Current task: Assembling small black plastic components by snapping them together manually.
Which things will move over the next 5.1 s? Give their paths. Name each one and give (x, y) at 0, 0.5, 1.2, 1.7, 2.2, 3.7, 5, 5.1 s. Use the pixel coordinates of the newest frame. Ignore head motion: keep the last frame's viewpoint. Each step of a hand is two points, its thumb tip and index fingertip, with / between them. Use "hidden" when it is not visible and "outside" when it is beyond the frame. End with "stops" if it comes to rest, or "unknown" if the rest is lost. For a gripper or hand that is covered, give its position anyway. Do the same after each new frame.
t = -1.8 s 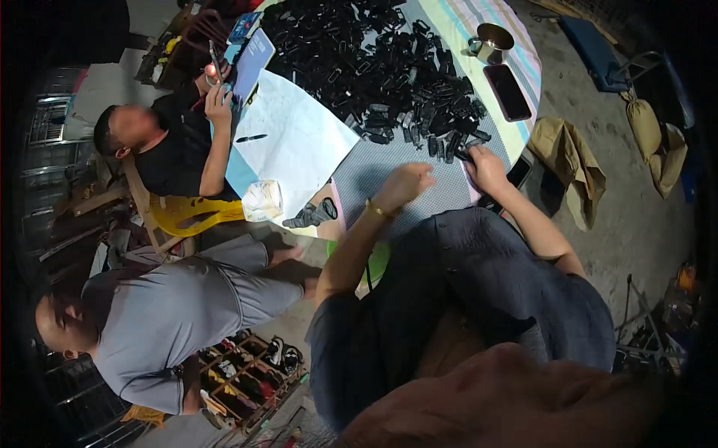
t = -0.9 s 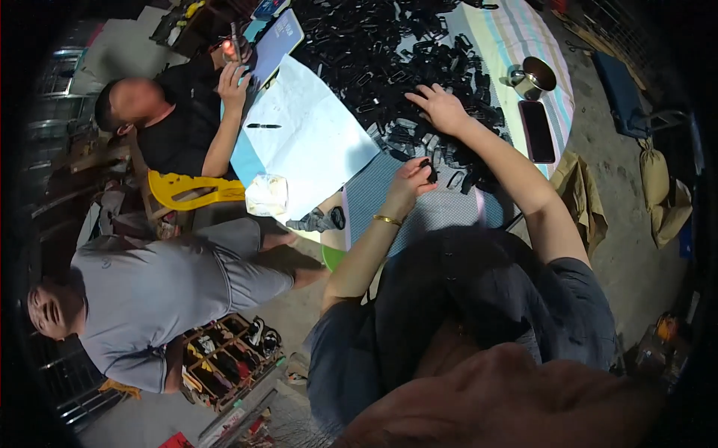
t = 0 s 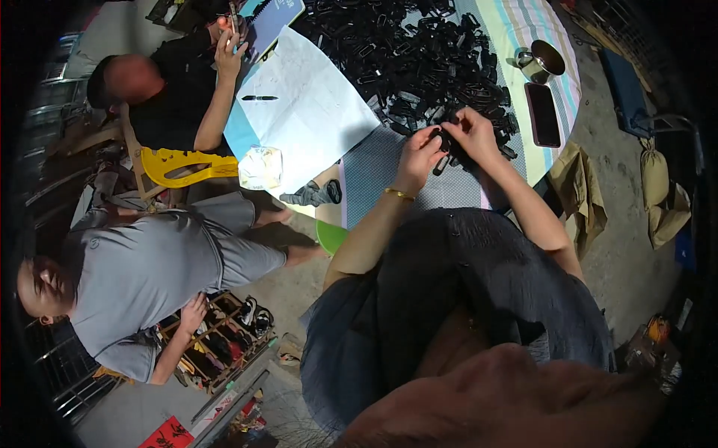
black plastic shell: (440, 138) (444, 148) (444, 156) (485, 175) (468, 156) (519, 206) hidden hidden
black plastic clip frame: (451, 119) (480, 149) (494, 157) (503, 162) (476, 164) hidden hidden hidden
left hand: (435, 139)/(437, 128) (443, 150)/(445, 137) (439, 153)/(443, 145) (481, 178)/(488, 165) (464, 162)/(468, 146) (396, 133)/(404, 112) outside unknown
right hand: (444, 126)/(456, 123) (485, 155)/(497, 156) (573, 266)/(580, 267) (517, 159)/(515, 152) (480, 159)/(474, 161) (513, 210)/(518, 204) (450, 147)/(450, 144) (452, 148)/(451, 145)

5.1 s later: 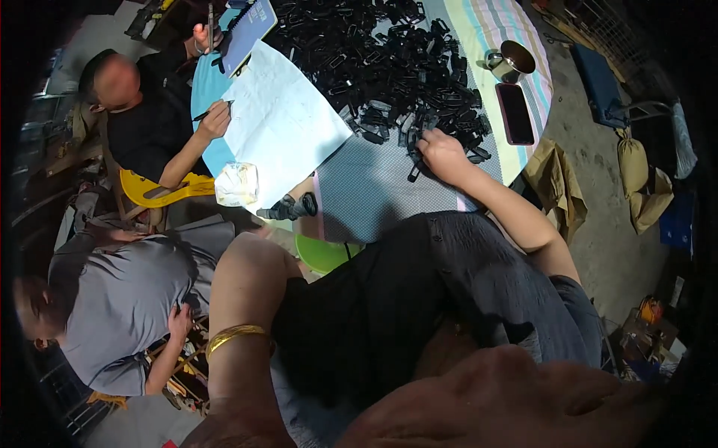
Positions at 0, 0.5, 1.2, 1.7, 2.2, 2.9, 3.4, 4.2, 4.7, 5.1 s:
black plastic buckle: (418, 140) (432, 153) (421, 166) (425, 173) (427, 160) (432, 161) (436, 173) hidden hidden hidden
right hand: (426, 153)/(425, 151) (439, 172)/(439, 168) (434, 171)/(427, 162) (444, 184)/(434, 181) (443, 175)/(437, 161) (437, 172)/(437, 155) (430, 187)/(428, 171) (469, 224)/(465, 207) (489, 338)/(468, 331) (413, 177)/(410, 167)

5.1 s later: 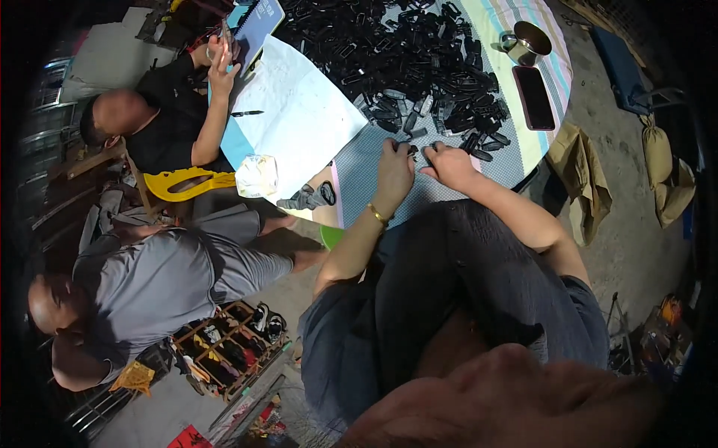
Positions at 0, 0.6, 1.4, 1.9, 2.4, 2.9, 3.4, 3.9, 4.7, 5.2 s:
black plastic clip frame: (427, 156) (441, 149) (443, 157) (445, 160) hidden hidden hidden hidden hidden hidden
black plastic shell: (411, 150) (422, 149) (436, 153) (440, 157) hidden hidden hidden hidden hidden hidden
black plastic shell: hidden (396, 144) (396, 144) (396, 144) (401, 143) (425, 154) (426, 133) (435, 145) (462, 175) hidden
black plastic clip frame: hidden hidden hidden hidden hidden (434, 89) (437, 133) (441, 148) (468, 177) hidden
black plastic shell: hidden (417, 139) (417, 139) (417, 139) (417, 139) (417, 139) (417, 139) (417, 139) (417, 139) (433, 146)
left hand: (408, 158)/(406, 146) (419, 158)/(419, 140) (430, 154)/(430, 144) (434, 153)/(441, 149) (405, 150)/(400, 137) (420, 159)/(423, 151) (426, 145)/(424, 130) (430, 145)/(426, 128) (456, 167)/(464, 160) (439, 156)/(433, 144)
right hand: (431, 164)/(428, 154) (443, 148)/(437, 147) (445, 150)/(437, 151) (440, 166)/(438, 168) (513, 204)/(520, 196) (430, 93)/(434, 83) (438, 141)/(434, 125) (438, 152)/(441, 140) (461, 185)/(463, 182) (498, 173)/(504, 172)

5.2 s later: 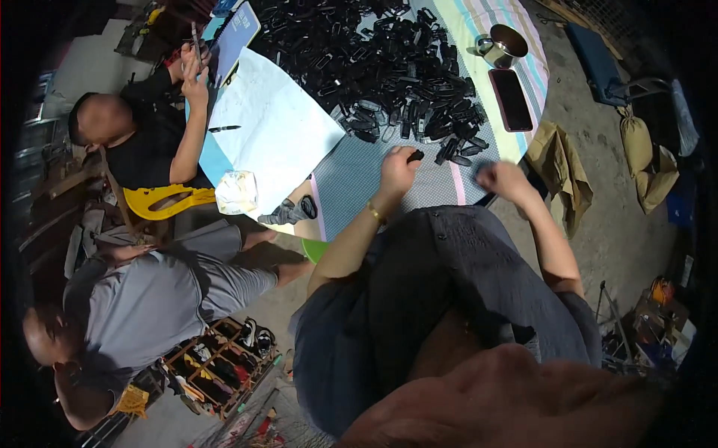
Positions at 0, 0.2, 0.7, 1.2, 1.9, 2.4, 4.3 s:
black plastic shell: (415, 156) (413, 152) (396, 150) (413, 160) (407, 150) (413, 162) hidden
black plastic clip frame: hidden hidden hidden (463, 79) (421, 140) (424, 147) hidden
left hand: (419, 163)/(413, 152) (410, 154)/(415, 148) (404, 147)/(411, 139) (413, 156)/(415, 142) (411, 152)/(411, 137) (416, 160)/(418, 144) (412, 143)/(413, 132)
right hand: (480, 177)/(485, 176) (462, 98)/(453, 83) (441, 72)/(436, 61) (457, 87)/(459, 77) (426, 148)/(424, 136) (428, 158)/(427, 149) (440, 90)/(436, 84)

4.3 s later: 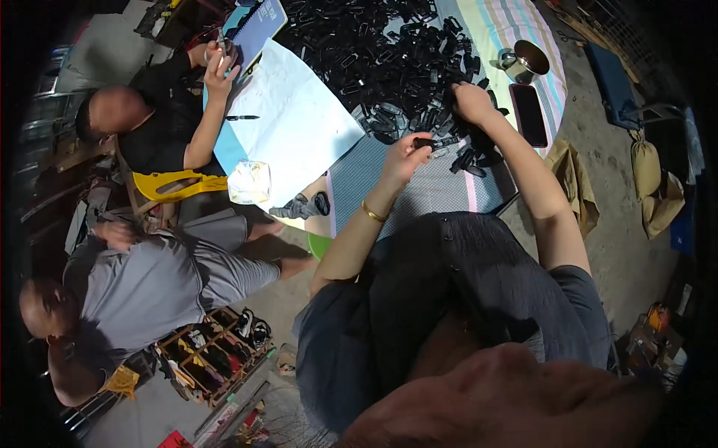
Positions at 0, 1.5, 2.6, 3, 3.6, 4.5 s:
black plastic shell: (423, 143) (442, 155) hidden hidden hidden hidden
black plastic clip frame: (455, 92) (452, 160) hidden hidden hidden hidden
black plastic shell: hidden hidden (431, 141) (434, 165) (412, 154) (443, 165)
black plastic clip frame: hidden hidden hidden hidden (437, 100) (474, 146)
left hand: (428, 150)/(429, 140) (438, 163)/(439, 147) (442, 161)/(441, 149) (428, 171)/(429, 163) (419, 156)/(419, 148) (442, 171)/(446, 158)
right hand: (458, 100)/(454, 93) (453, 167)/(451, 152) (499, 223)/(504, 216) (452, 78)/(441, 57) (442, 118)/(428, 101) (467, 147)/(469, 132)

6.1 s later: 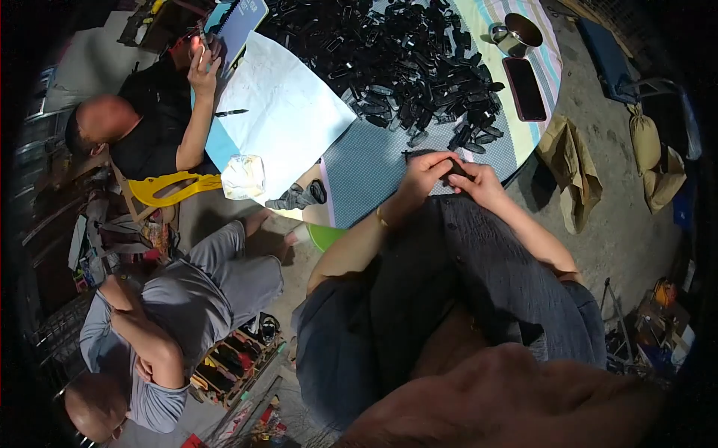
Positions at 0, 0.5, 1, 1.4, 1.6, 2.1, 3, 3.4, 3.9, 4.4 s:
black plastic shell: (453, 169) (471, 173) (471, 173) (471, 173) hidden hidden hidden hidden hidden hidden
black plastic shell: hidden (418, 141) (414, 135) (415, 130) (417, 130) (419, 136) (438, 143) (450, 162) (477, 165) (471, 176)
black plastic clip frame: hidden hidden (431, 95) (425, 128) (432, 121) (443, 131) (443, 143) (455, 166) hidden hidden
left hand: (446, 167)/(455, 162) (418, 149)/(414, 140) (411, 134)/(417, 131) (423, 134)/(425, 128) (425, 134)/(431, 128) (426, 146)/(424, 124) (437, 149)/(437, 135) (440, 158)/(449, 152) (435, 131)/(425, 118) (416, 146)/(416, 138)
right hand: (450, 178)/(449, 178) (441, 125)/(432, 110) (435, 99)/(428, 90) (432, 130)/(424, 121) (433, 124)/(433, 112) (450, 127)/(445, 124) (452, 150)/(450, 142) (444, 174)/(447, 173) (471, 182)/(474, 167) (437, 133)/(436, 130)

